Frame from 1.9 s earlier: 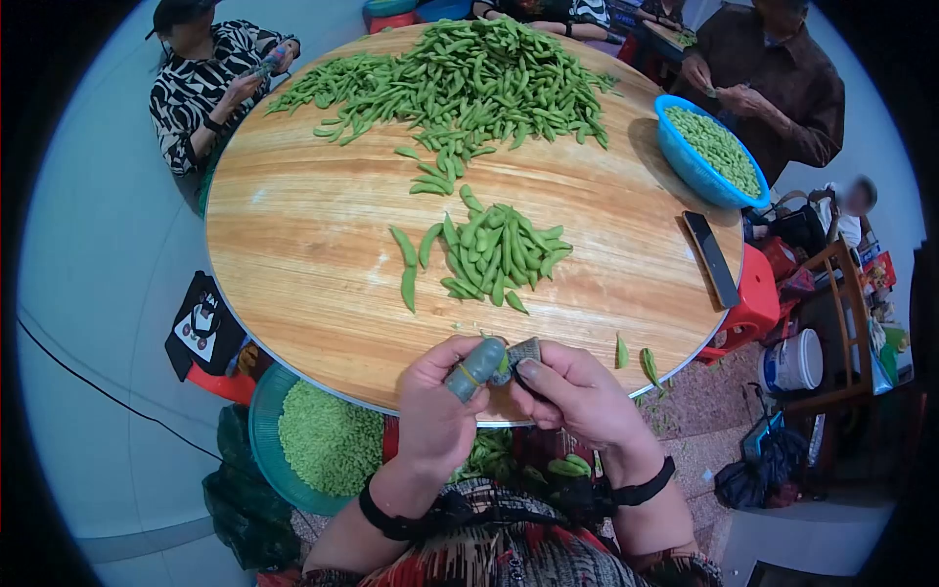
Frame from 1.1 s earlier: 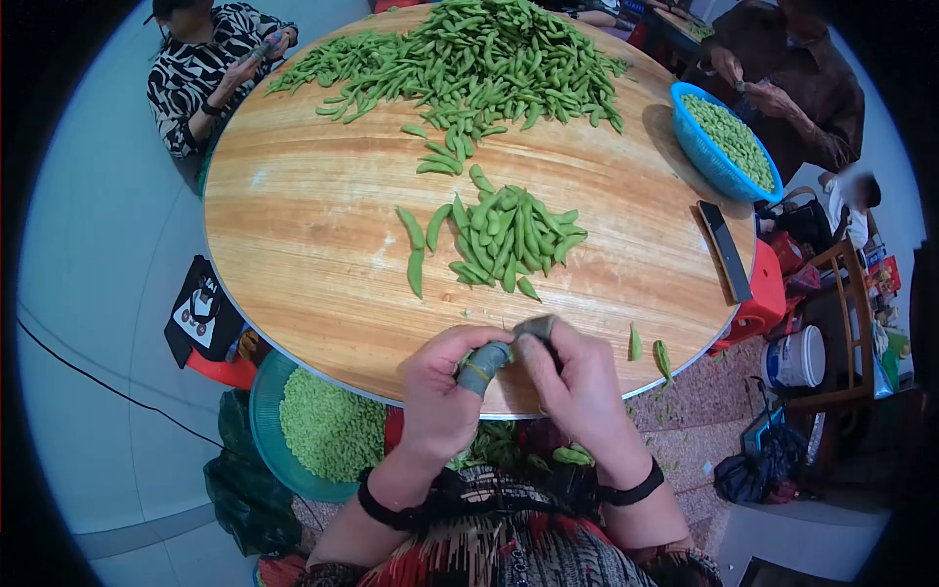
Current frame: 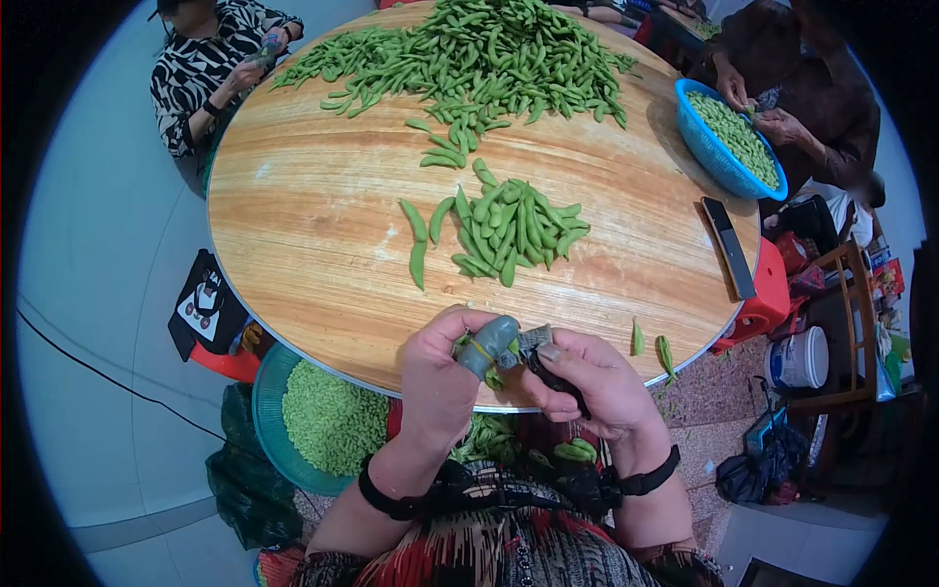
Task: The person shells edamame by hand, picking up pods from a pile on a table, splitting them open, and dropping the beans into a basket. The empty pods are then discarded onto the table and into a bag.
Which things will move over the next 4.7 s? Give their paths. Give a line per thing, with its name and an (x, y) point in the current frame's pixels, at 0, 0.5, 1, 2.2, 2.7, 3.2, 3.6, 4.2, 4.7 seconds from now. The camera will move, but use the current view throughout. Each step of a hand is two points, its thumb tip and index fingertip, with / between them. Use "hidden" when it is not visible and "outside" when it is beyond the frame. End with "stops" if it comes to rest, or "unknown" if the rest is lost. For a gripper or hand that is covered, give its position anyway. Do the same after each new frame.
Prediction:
small metal shelling blade with black grip: (537, 346) (535, 332) (526, 267) (533, 320) (543, 296) (531, 352) (537, 344) (541, 276) (530, 291)
green edamame pod: hidden hidden (516, 268) (496, 323) (526, 373) hidden hidden hidden hidden
green edamame pod: (509, 267) (509, 267) (509, 267) (509, 267) (516, 291) (494, 350) (509, 357) (510, 316) (508, 334)
left hand: (498, 344)/(509, 326) (516, 359)/(515, 329) (510, 378)/(523, 359) (498, 347)/(499, 319) (499, 373)/(505, 332) (486, 335)/(488, 315) (499, 344)/(519, 342) (513, 332)/(493, 265) (507, 356)/(497, 278)
right hand: (544, 345)/(532, 371) (520, 348)/(509, 359) (512, 286)/(537, 287) (535, 323)/(524, 341) (538, 314)/(530, 296) (534, 368)/(528, 392) (536, 355)/(533, 382) (535, 280)/(538, 282) (511, 309)/(508, 298)

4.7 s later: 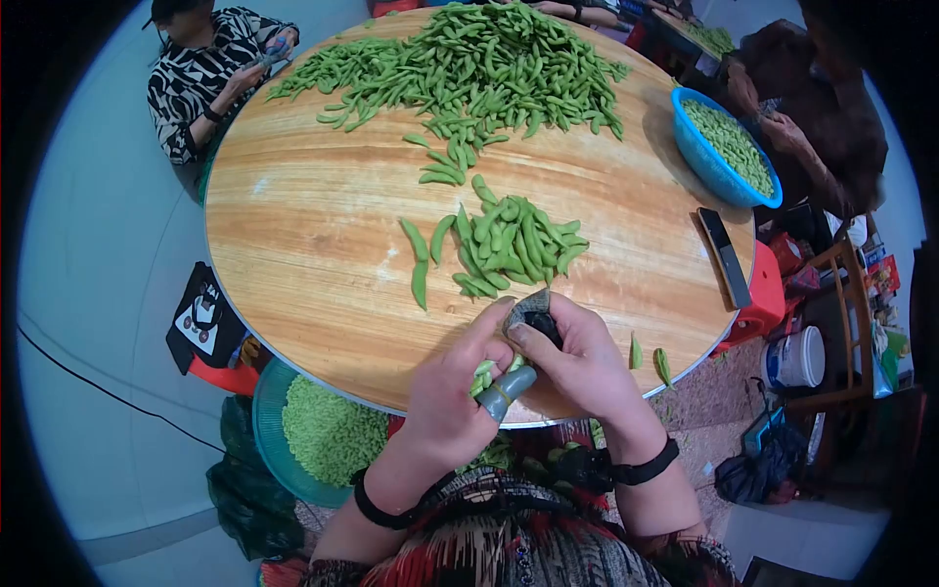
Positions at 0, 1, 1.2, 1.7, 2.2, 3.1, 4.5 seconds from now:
small metal shelling blade with black grip: (533, 313) (514, 348) (514, 357) (522, 340) (518, 257) (535, 362) (492, 323)
green edamame pod: hidden (484, 347) (482, 351) (478, 334) (538, 423) hidden hidden
green edamame pod: hidden hidden hidden hidden (504, 264) (512, 378) (465, 332)
left hand: (510, 375)/(501, 301) (485, 349)/(484, 345) (487, 351)/(484, 345) (499, 351)/(492, 335) (513, 394)/(527, 366) (514, 367)/(501, 361) (449, 312)/(466, 295)
right hand: (514, 330)/(511, 319) (512, 361)/(507, 385) (519, 366)/(514, 387) (508, 351)/(502, 356) (518, 284)/(533, 273) (532, 376)/(521, 395) (472, 341)/(486, 341)

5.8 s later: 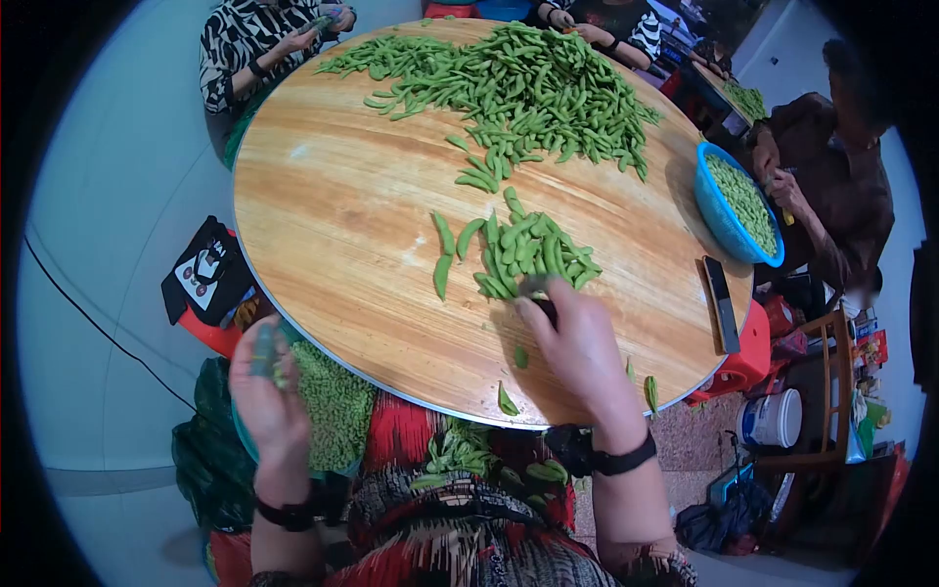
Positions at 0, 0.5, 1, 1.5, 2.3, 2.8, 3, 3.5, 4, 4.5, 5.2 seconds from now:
small metal shelling blade with black grip: (537, 292) (557, 303) (562, 331) (558, 348) (546, 351) (559, 361) (554, 359) (568, 336) (563, 314) (599, 334) (589, 343)
long green edamame pod: hidden (523, 293) (536, 338) (526, 342) (523, 338) (532, 382) (535, 401) (524, 381) (533, 418) (533, 418) hidden
short green edamame pod: hidden (540, 307) (540, 307) (540, 307) (540, 307) (540, 307) (540, 307) (540, 307) (548, 313) (558, 324) (573, 341)
left hand: (263, 336)/(270, 317) (400, 348)/(404, 311) (523, 323)/(533, 308) (526, 347)/(526, 330) (531, 340)/(517, 299) (520, 404)/(552, 367) (525, 405)/(556, 381) (486, 370)/(488, 348) (506, 352)/(514, 322) (492, 338)/(500, 319) (498, 352)/(508, 330)
right hand: (520, 313)/(535, 299) (537, 316)/(547, 307) (553, 344)/(541, 351) (557, 352)/(545, 372) (541, 360)/(538, 372) (551, 371)/(545, 368) (560, 370)/(551, 371) (548, 345)/(542, 350) (550, 322)/(570, 323) (575, 343)/(579, 339) (570, 354)/(593, 357)

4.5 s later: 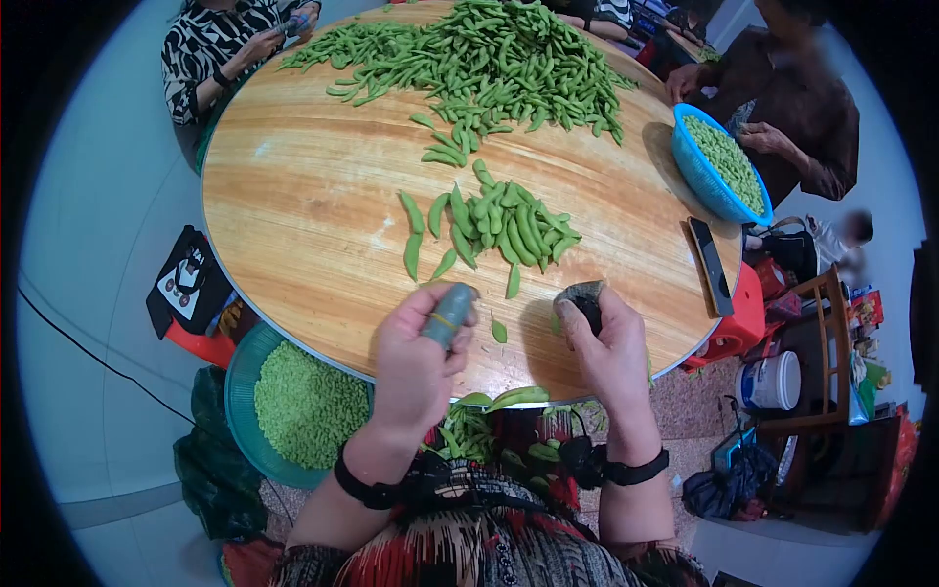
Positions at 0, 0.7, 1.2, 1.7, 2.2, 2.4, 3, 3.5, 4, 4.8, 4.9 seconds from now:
small metal shelling blade with black grip: (581, 302) (572, 313) (525, 347) (516, 322) (528, 283) (513, 326) (510, 339) (478, 309) (483, 293) (458, 276) (463, 281)
short green edamame pod: (537, 296) (555, 312) (500, 345) (483, 324) hidden hidden hidden hidden hidden hidden hidden
slim green edamame pod: (512, 282) (512, 282) (512, 282) (512, 282) (505, 284) (477, 324) (483, 353) (438, 336) (455, 350) hidden hidden
left hand: (465, 315)/(472, 294) (472, 329)/(482, 305) (486, 336)/(496, 326) (489, 344)/(483, 325) (480, 355)/(486, 313) (480, 341)/(482, 314) (482, 351)/(489, 339) (421, 340)/(432, 314) (452, 354)/(442, 319) (397, 307)/(398, 299) (410, 309)/(413, 288)
right hand: (556, 313)/(560, 309) (553, 326)/(578, 327) (525, 359)/(518, 380) (512, 331)/(506, 359) (515, 300)/(533, 292) (496, 337)/(501, 344) (500, 354)/(497, 372) (470, 320)/(475, 331) (467, 324)/(464, 302) (461, 298)/(475, 289) (458, 296)/(476, 291)

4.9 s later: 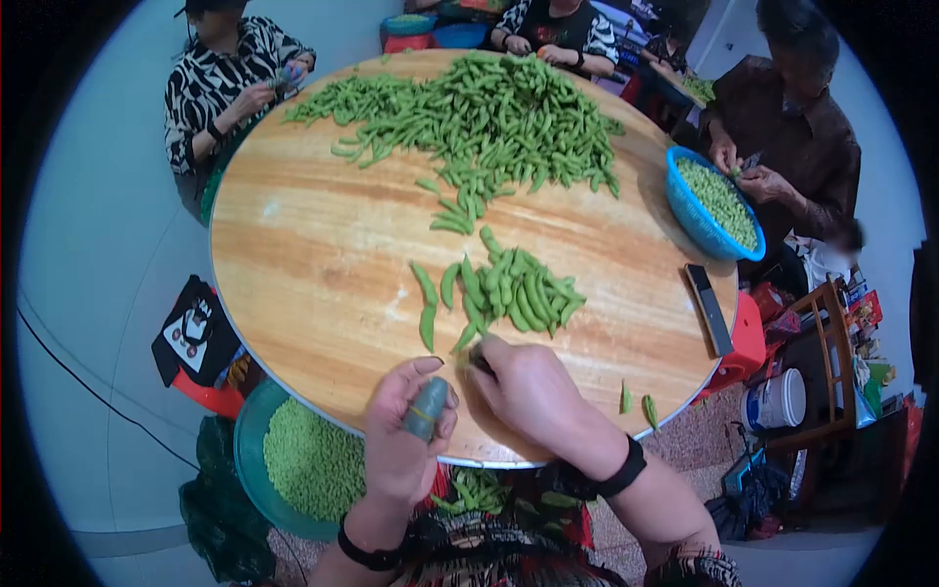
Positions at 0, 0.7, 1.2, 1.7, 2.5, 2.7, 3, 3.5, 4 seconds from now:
small metal shelling blade with black grip: (480, 354) (510, 402) (513, 395) (480, 333) (516, 414) (517, 413) (522, 410) (508, 405) (516, 405)
small curved edamame pod: (466, 363) (491, 414) (485, 408) (508, 431) hidden hidden hidden hidden hidden
small green edamame pod: (467, 336) (467, 336) (467, 336) (474, 364) (489, 416) (495, 423) (486, 409) (475, 405) hidden
left hand: (434, 385)/(434, 365) (479, 408)/(474, 392) (488, 422)/(481, 392) (485, 434)/(497, 407) (486, 424)/(478, 396) (493, 429)/(483, 402) (502, 439)/(495, 412) (472, 417)/(476, 398) (335, 476)/(344, 464)
right hand: (476, 368)/(491, 362) (512, 410)/(511, 438) (504, 409)/(491, 419) (488, 355)/(492, 344) (520, 425)/(519, 454) (519, 422)/(514, 448) (517, 423)/(508, 441) (498, 416)/(503, 423) (512, 437)/(516, 420)

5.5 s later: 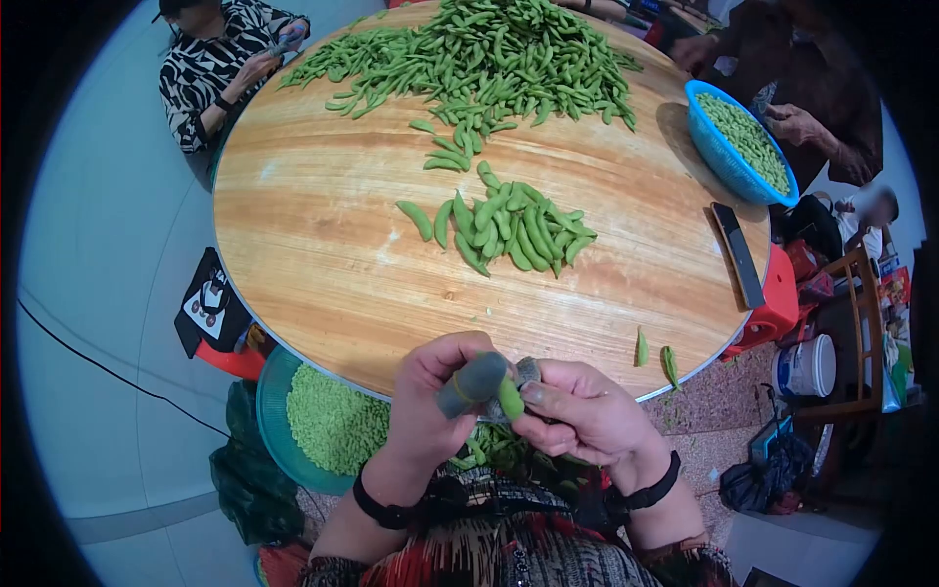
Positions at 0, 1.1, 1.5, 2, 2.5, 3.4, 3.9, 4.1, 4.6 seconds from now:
small metal shelling blade with black grip: (527, 373) (453, 236) (528, 341) (542, 358) (533, 311) (547, 291) (526, 314) (551, 308) (567, 283)
long green edamame pod: (509, 396) (557, 418) hidden hidden hidden hidden hidden hidden hidden
curved green edamame pod: (417, 219) (467, 300) (490, 337) (515, 370) (494, 311) (523, 342) (529, 342) (532, 342) (529, 330)
left hand: (506, 375)/(497, 360) (507, 406)/(518, 379) (479, 336)/(488, 323) (513, 366)/(513, 360) (494, 321)/(507, 304) (516, 362)/(504, 292) (534, 386)/(542, 334) (513, 368)/(519, 330) (481, 366)/(484, 334)
right hand: (530, 381)/(527, 410) (457, 262)/(467, 252) (514, 368)/(530, 364) (536, 369)/(524, 391) (512, 327)/(518, 335) (534, 298)/(531, 291) (536, 323)/(527, 317) (540, 313)/(536, 308) (549, 283)/(547, 275)

